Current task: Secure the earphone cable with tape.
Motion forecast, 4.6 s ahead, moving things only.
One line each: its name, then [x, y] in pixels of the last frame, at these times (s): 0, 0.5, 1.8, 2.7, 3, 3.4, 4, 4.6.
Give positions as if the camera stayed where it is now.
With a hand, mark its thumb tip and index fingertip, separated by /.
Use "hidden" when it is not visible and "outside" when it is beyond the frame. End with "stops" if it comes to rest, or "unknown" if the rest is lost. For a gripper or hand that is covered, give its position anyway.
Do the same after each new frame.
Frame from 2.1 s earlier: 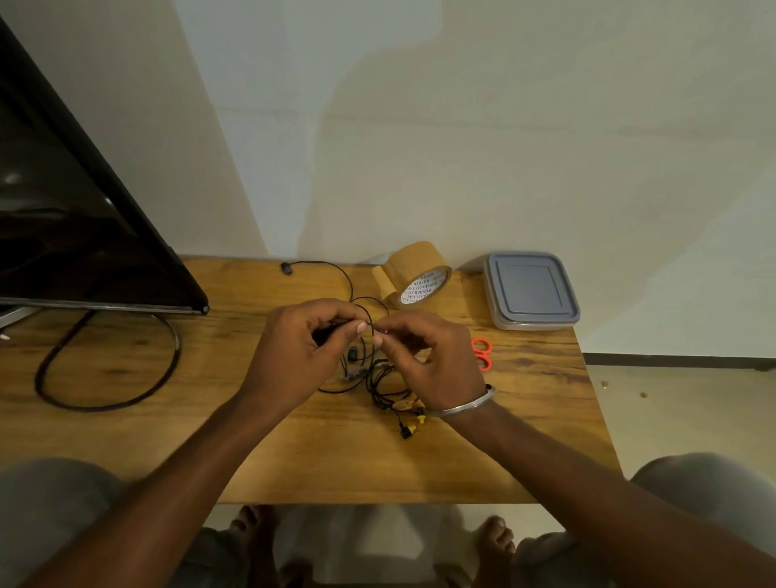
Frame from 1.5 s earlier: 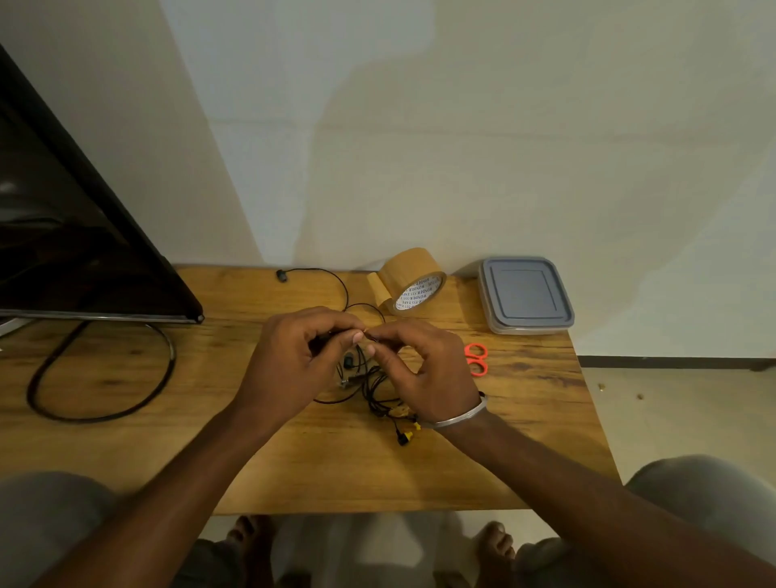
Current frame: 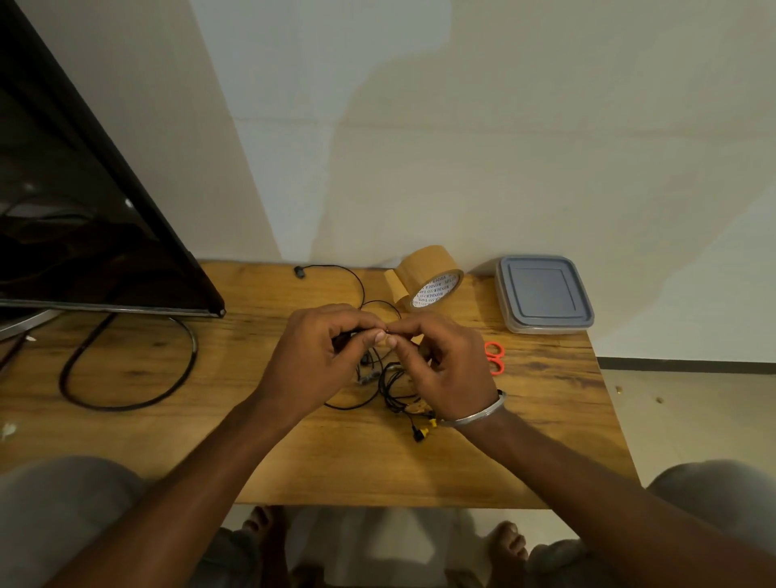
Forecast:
black earphones with grey remote: [372, 346] [376, 346] [370, 335] [375, 332] [372, 320] [377, 321] [372, 309] [375, 310]
left hand: [379, 332]/[388, 324] [381, 331]/[389, 323] [374, 325]/[383, 318] [377, 327]/[387, 320] [355, 311]/[365, 305] [370, 323]/[379, 314] [358, 311]/[368, 309] [357, 315]/[368, 316]
right hand: [390, 337]/[390, 323] [395, 331]/[397, 328] [391, 333]/[399, 301] [396, 331]/[400, 301] [417, 314]/[417, 302] [414, 317]/[414, 316] [404, 317]/[421, 276] [438, 300]/[437, 294]

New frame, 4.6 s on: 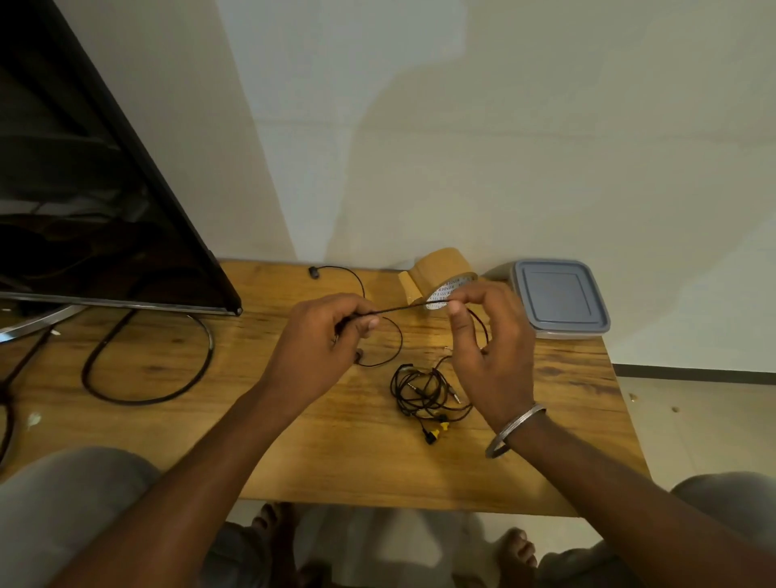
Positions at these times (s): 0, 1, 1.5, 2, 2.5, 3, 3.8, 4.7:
black earphones with grey remote: [390, 312] [403, 323] [398, 316] [397, 309] [401, 329] [398, 312] [412, 344] [403, 343]
left hand: [372, 316]/[383, 317] [389, 325]/[397, 324] [389, 322]/[393, 307] [366, 310]/[376, 302] [404, 362]/[402, 306] [381, 324]/[391, 317] [399, 344]/[408, 344] [398, 337]/[406, 345]
right hand: [454, 303]/[452, 296] [438, 318]/[433, 319] [451, 306]/[444, 309] [461, 299]/[452, 304] [446, 306]/[439, 310] [452, 301]/[444, 305] [401, 349]/[403, 325] [407, 341]/[405, 330]

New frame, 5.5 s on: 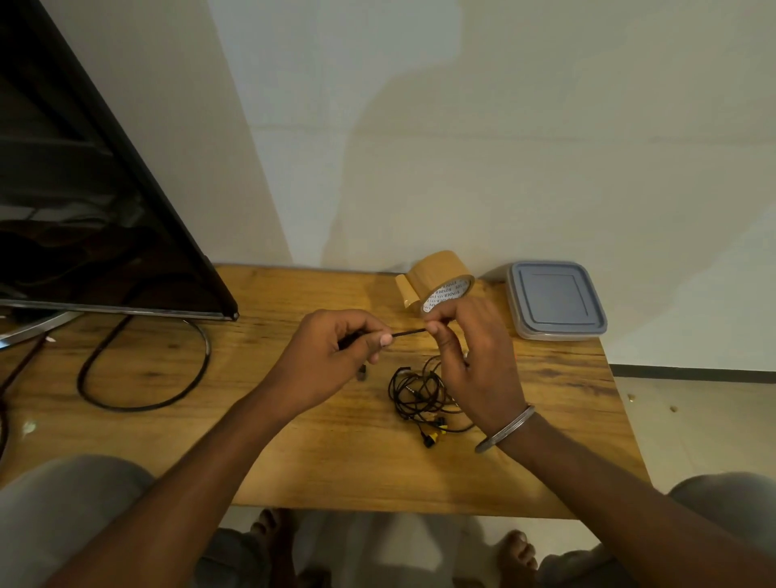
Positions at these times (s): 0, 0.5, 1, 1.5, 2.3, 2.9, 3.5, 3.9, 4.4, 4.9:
black earphones with grey remote: [406, 332] [407, 324] [405, 327] [411, 325] [402, 337] [417, 334] [409, 304] [426, 314] [415, 344] [405, 342]
left hand: [386, 337]/[392, 343] [380, 329]/[386, 336] [378, 329]/[384, 338] [378, 334]/[382, 343] [394, 344]/[400, 342] [395, 356]/[425, 313] [357, 303]/[363, 307] [400, 347]/[407, 349] [403, 367]/[401, 382] [398, 357]/[399, 364]
right hand: [433, 321]/[429, 321] [435, 317]/[433, 314] [427, 322]/[425, 316] [436, 316]/[433, 315] [400, 342]/[392, 345] [407, 343]/[399, 360] [447, 301]/[450, 326] [474, 280]/[473, 297] [415, 329]/[417, 348] [402, 354]/[403, 362]

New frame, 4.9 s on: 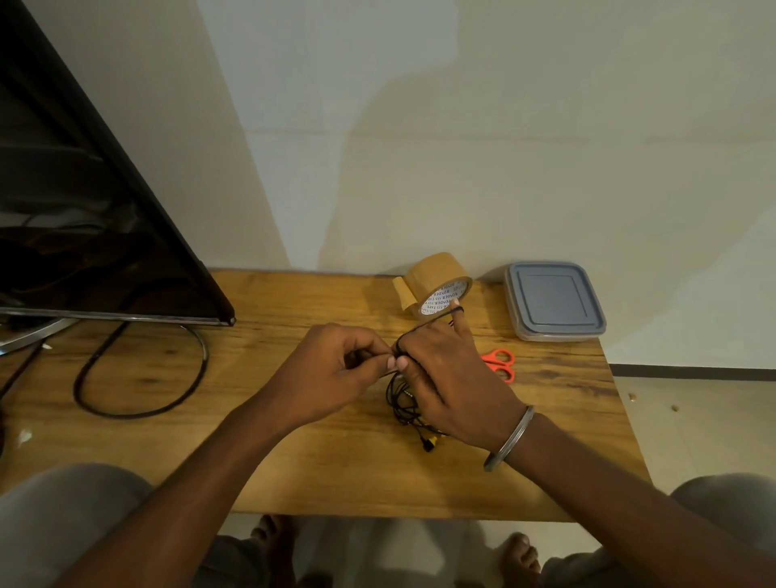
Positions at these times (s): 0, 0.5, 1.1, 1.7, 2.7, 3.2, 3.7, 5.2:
black earphones with grey remote: [403, 346] [395, 354] [402, 341] [415, 321] [454, 304] [416, 325] [426, 307] [465, 309]
left hand: [396, 361]/[397, 368] [389, 355]/[411, 331] [390, 338]/[391, 353] [399, 338]/[414, 341] [411, 363]/[431, 370] [403, 346]/[408, 353] [376, 324]/[394, 329] [394, 337]/[408, 348]
right hand: [399, 358]/[400, 366] [394, 363]/[392, 374] [413, 335]/[415, 352] [434, 311]/[426, 322] [471, 280]/[454, 291] [407, 347]/[408, 356] [451, 298]/[450, 312] [496, 271]/[502, 279]

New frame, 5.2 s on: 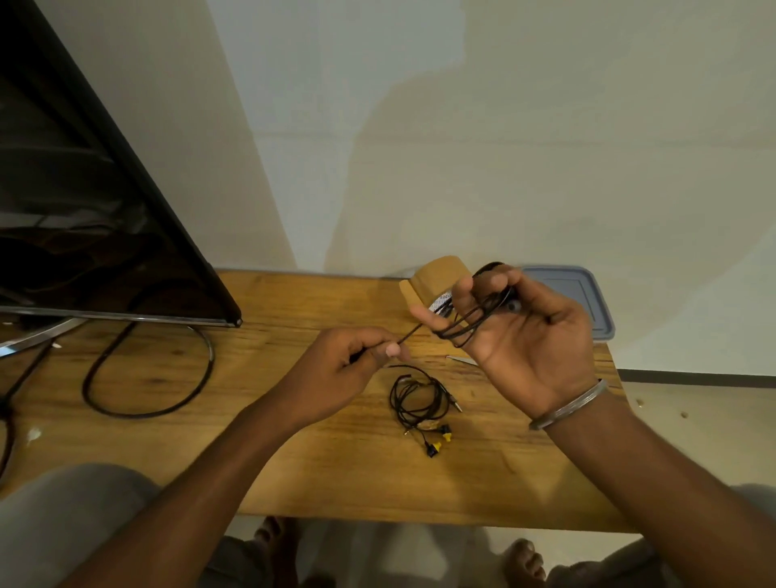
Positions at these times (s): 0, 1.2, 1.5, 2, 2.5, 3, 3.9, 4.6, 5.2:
black earphones with grey remote: [473, 313] [448, 315] [472, 317] [411, 374] [416, 367] [423, 363] [423, 360] [431, 351] [408, 375]
left hand: [401, 341]/[414, 351] [391, 344]/[411, 358] [419, 374]/[431, 390] [409, 346]/[403, 359] [411, 337]/[421, 336] [421, 367]/[433, 327] [412, 361]/[429, 358] [410, 338]/[431, 332] [385, 324]/[407, 345]
right hand: [505, 275]/[511, 284] [485, 289]/[495, 305] [493, 283]/[481, 302] [411, 351]/[416, 386] [426, 345]/[445, 373] [433, 337]/[450, 364] [436, 332]/[453, 356] [451, 320]/[464, 342] [420, 347]/[432, 369]

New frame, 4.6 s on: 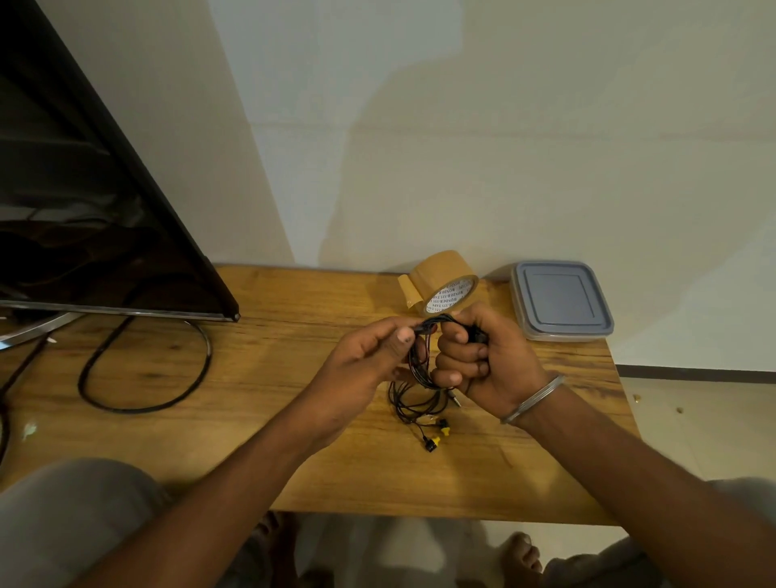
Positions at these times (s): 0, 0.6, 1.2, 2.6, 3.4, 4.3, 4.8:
black earphones with grey remote: [429, 346] [407, 370] [358, 377] [351, 404] [361, 414] stops
left hand: [409, 332]/[430, 327] [384, 319]/[406, 339] [359, 340]/[369, 356] [349, 402]/[338, 399] [363, 332]/[367, 343] [428, 281]/[424, 290] [463, 250]/[443, 277]
right hand: [450, 315]/[463, 336] [419, 341]/[431, 363] [360, 367]/[358, 403] [339, 447]/[341, 417] [494, 354]/[490, 343] [502, 370]/[497, 343] [499, 383]/[488, 350]

